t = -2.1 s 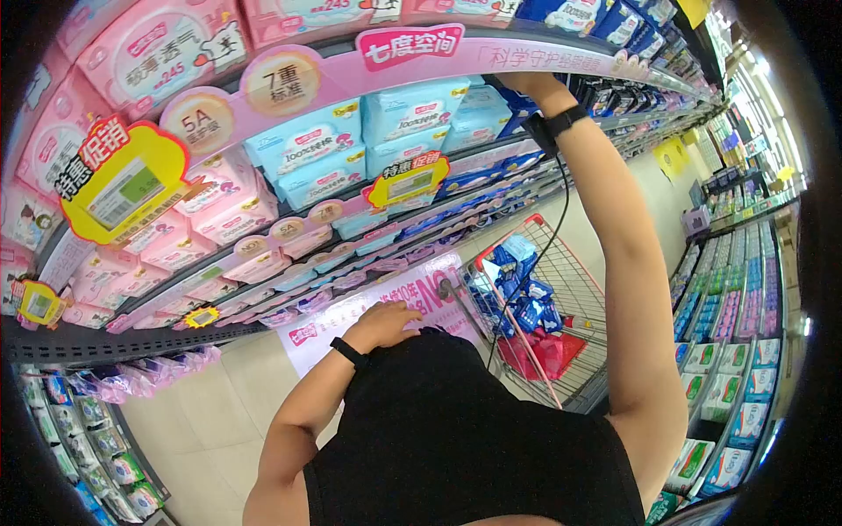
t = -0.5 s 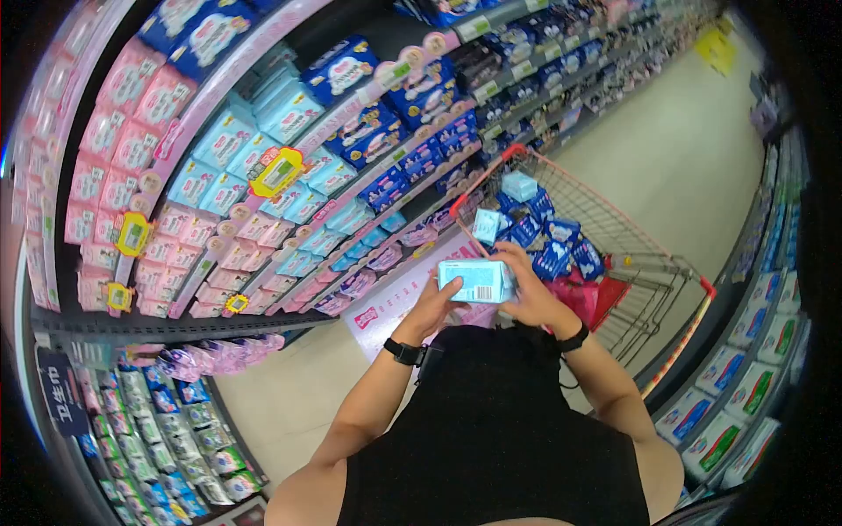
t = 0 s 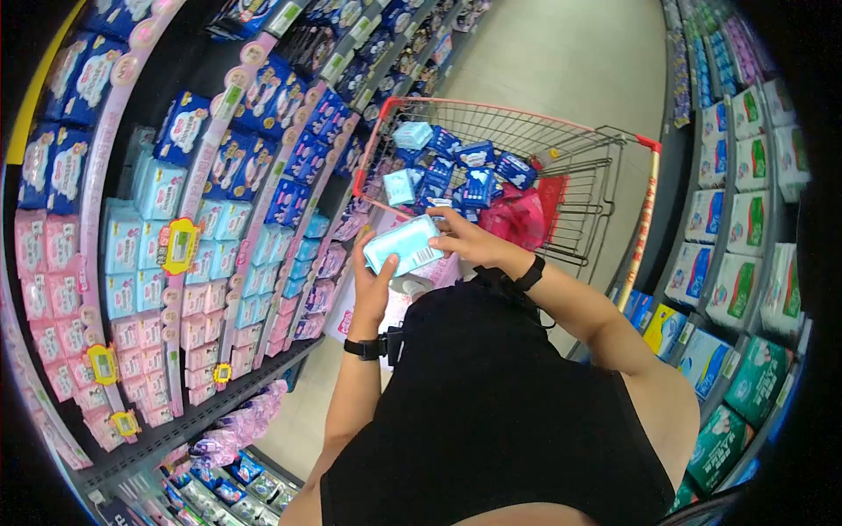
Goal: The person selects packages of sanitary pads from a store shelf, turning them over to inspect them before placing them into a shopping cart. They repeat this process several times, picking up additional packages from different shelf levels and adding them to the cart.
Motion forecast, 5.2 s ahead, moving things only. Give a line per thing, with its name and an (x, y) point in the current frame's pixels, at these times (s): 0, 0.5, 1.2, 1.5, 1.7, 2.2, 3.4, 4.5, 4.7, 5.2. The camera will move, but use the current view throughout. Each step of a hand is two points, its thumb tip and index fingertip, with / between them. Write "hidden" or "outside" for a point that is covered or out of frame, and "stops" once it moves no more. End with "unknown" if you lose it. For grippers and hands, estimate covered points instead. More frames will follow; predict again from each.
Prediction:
light blue sanitary pad pack: (403, 246) (417, 241) (445, 248) (497, 199) (479, 177) (420, 180) stops
light blue sanitary pad pack: (122, 242) (122, 242) (122, 242) (122, 242) (122, 242) (122, 242) (122, 242) (128, 241) (126, 236) (177, 265)
left hand: (395, 256)/(375, 233) (406, 249)/(397, 231) (426, 272)/(405, 246) (438, 268)/(421, 241) (427, 264)/(417, 248) (429, 278)/(422, 264) (353, 298)/(352, 274) (283, 306)/(285, 289) (285, 303)/(286, 287) (284, 293)/(285, 280)
right hand: (430, 243)/(427, 216) (445, 246)/(443, 221) (446, 258)/(439, 215) (509, 194)/(496, 195) (508, 188)/(493, 184) (448, 196)/(440, 197) (232, 241)/(226, 230) (131, 244)/(110, 217) (136, 244)/(107, 217) (191, 271)/(158, 245)

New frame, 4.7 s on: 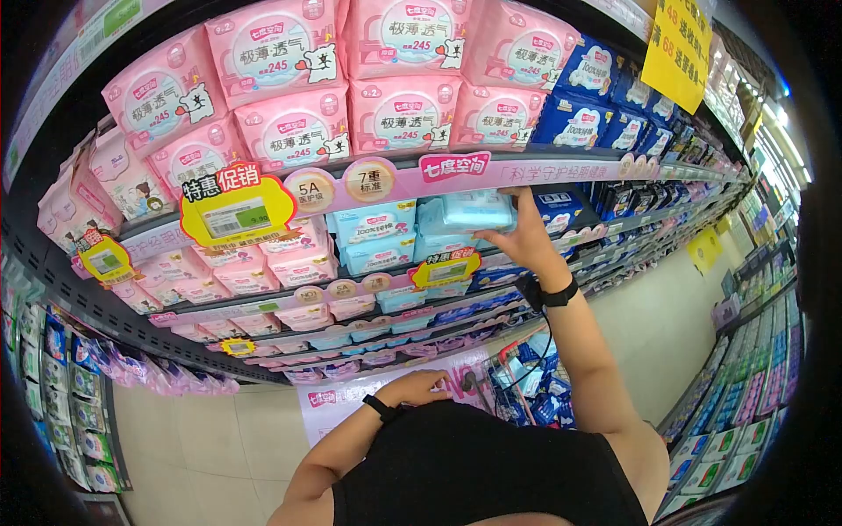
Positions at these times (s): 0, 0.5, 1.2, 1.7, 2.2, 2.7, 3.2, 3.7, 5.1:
light blue sanitary pad pack: (474, 212) (476, 305) (505, 378) (543, 400) (563, 413) (560, 426) (557, 423) (593, 411) (529, 385)
left hand: (449, 396)/(447, 382) (461, 391)/(460, 379) (515, 367)/(519, 367) (573, 423)/(582, 389) (599, 419)/(595, 396) (602, 442)/(619, 409) (587, 436)/(595, 411) (575, 404)/(577, 392) (440, 375)/(438, 370)
right hand: (478, 235)/(498, 180) (501, 328)/(514, 280) (550, 398)/(556, 374) (591, 400)/(572, 391) (618, 419)/(611, 405) (607, 421)/(598, 413) (607, 420)/(595, 409) (618, 415)/(609, 411) (518, 235)/(512, 210)

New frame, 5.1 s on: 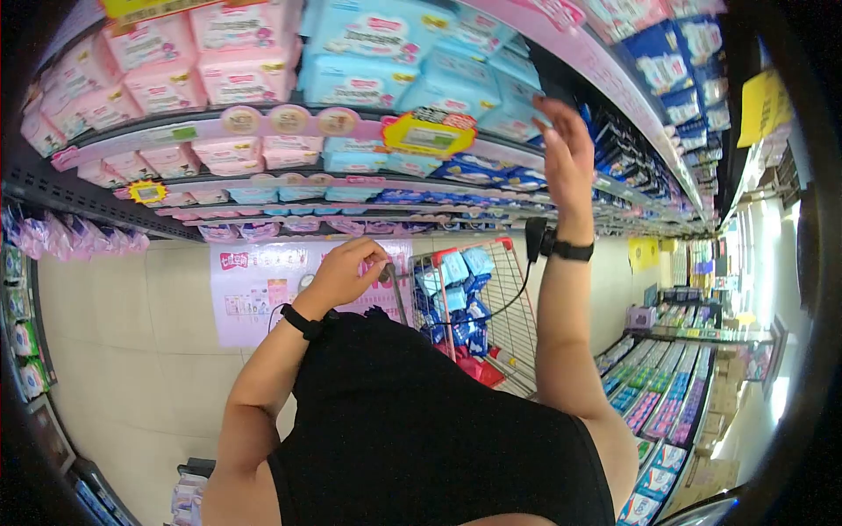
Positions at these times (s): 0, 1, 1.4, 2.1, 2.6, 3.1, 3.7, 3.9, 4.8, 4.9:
light blue sanitary pad pack: hidden (542, 107) (503, 278) (576, 350) (571, 367) (555, 316) (559, 324) (559, 344) (580, 413) (575, 412)
left hand: (382, 266)/(380, 260) (338, 253)/(336, 242) (387, 255)/(410, 243) (490, 342)/(505, 301) (508, 344)/(499, 314) (475, 303)/(484, 277) (467, 308)/(481, 283) (472, 324)/(483, 301) (529, 373)/(520, 354) (509, 361)/(504, 360)
right hand: (545, 132)/(546, 102) (585, 119)/(573, 84) (441, 290)/(446, 234) (517, 321)/(499, 298) (511, 349)/(517, 331) (489, 312)/(494, 301) (491, 320)/(495, 303) (492, 335)/(493, 319) (525, 391)/(539, 373) (523, 406)/(542, 382)

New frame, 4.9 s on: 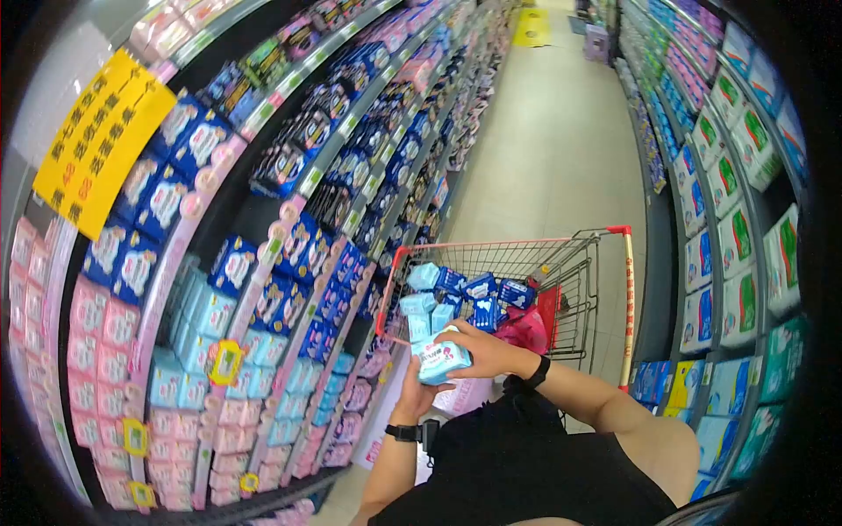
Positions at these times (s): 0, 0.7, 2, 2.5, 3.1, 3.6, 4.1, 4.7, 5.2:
light blue sanitary pad pack: (441, 356) (417, 380) (515, 347) (442, 296) stops
left hand: (417, 357)/(435, 349) (396, 397)/(382, 374) (332, 393)/(336, 391) (355, 391)/(357, 389) (180, 435)/(198, 398) (174, 442)/(202, 405) (196, 491)/(228, 453) (231, 517)/(247, 495) (227, 505)/(247, 486)
right hand: (453, 378)/(439, 343) (432, 400)/(398, 357) (504, 347)/(511, 342) (446, 304)/(446, 308) (465, 345)/(474, 347) (425, 331)/(436, 335) (289, 336)/(308, 336) (176, 369)/(152, 350) (179, 379)/(159, 359)

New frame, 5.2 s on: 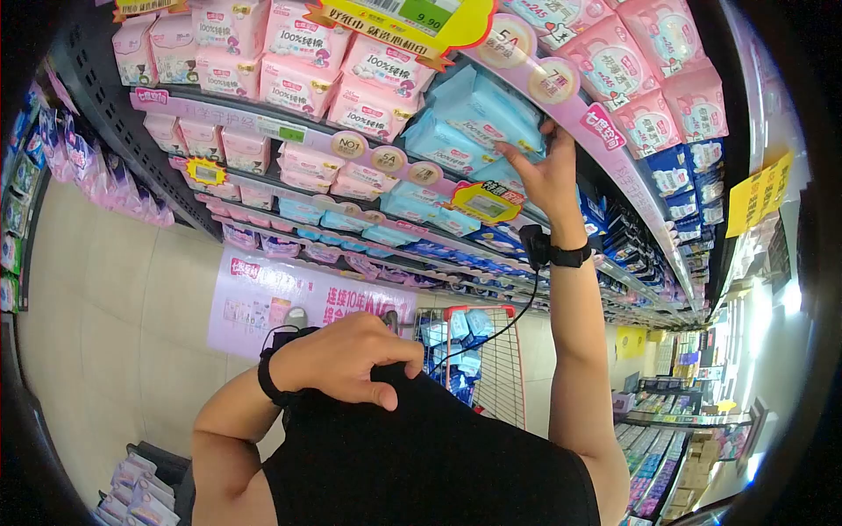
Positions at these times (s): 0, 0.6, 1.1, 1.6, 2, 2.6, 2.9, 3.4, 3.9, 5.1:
light blue sanitary pad pack: (492, 116) (484, 241) (465, 335) (481, 344) (479, 340) (497, 352) (490, 350) (478, 339) (476, 331) (477, 344)
left hand: (400, 413)/(398, 373) (436, 326)/(429, 248) (493, 346)/(502, 310) (514, 321)/(502, 327) (506, 299)/(494, 321) (520, 398)/(524, 317) (507, 401)/(524, 319) (516, 350)/(506, 295) (495, 362)/(512, 303) (493, 371)/(525, 327)
right hand: (503, 151)/(535, 115) (499, 289)/(523, 229) (498, 318)/(469, 314) (524, 375)/(507, 325) (503, 371)/(523, 334) (498, 385)/(542, 345) (489, 376)/(540, 347) (493, 372)/(538, 341) (505, 366)/(522, 321) (508, 362)/(520, 324)

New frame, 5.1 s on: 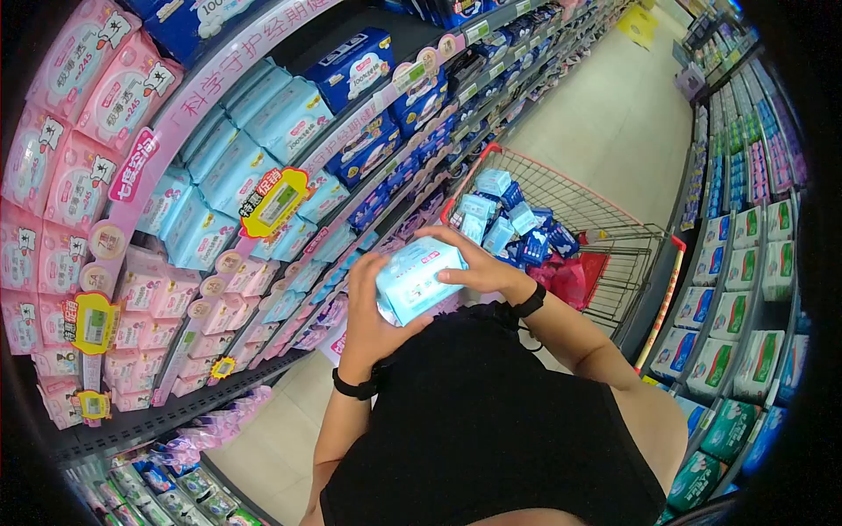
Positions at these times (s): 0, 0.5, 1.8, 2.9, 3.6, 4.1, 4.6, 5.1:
light blue sanitary pad pack: (420, 277) (414, 277) (562, 255) (485, 196) hidden hidden hidden hidden
light blue sanitary pad pack: hidden hidden hidden hidden hidden (202, 162) (189, 199) (350, 327)
left hand: (427, 309)/(387, 256) (423, 304)/(373, 248) (485, 289)/(479, 274) (417, 328)/(413, 331) (364, 354)/(365, 359) (354, 398)/(362, 404) (351, 379)/(352, 384) (351, 331)/(356, 332)
right hand: (435, 281)/(421, 224) (429, 295)/(414, 226) (582, 248)/(565, 253) (518, 267)/(521, 274) (236, 183)/(254, 169) (177, 171)/(158, 141) (182, 200)/(189, 149) (368, 344)/(353, 304)

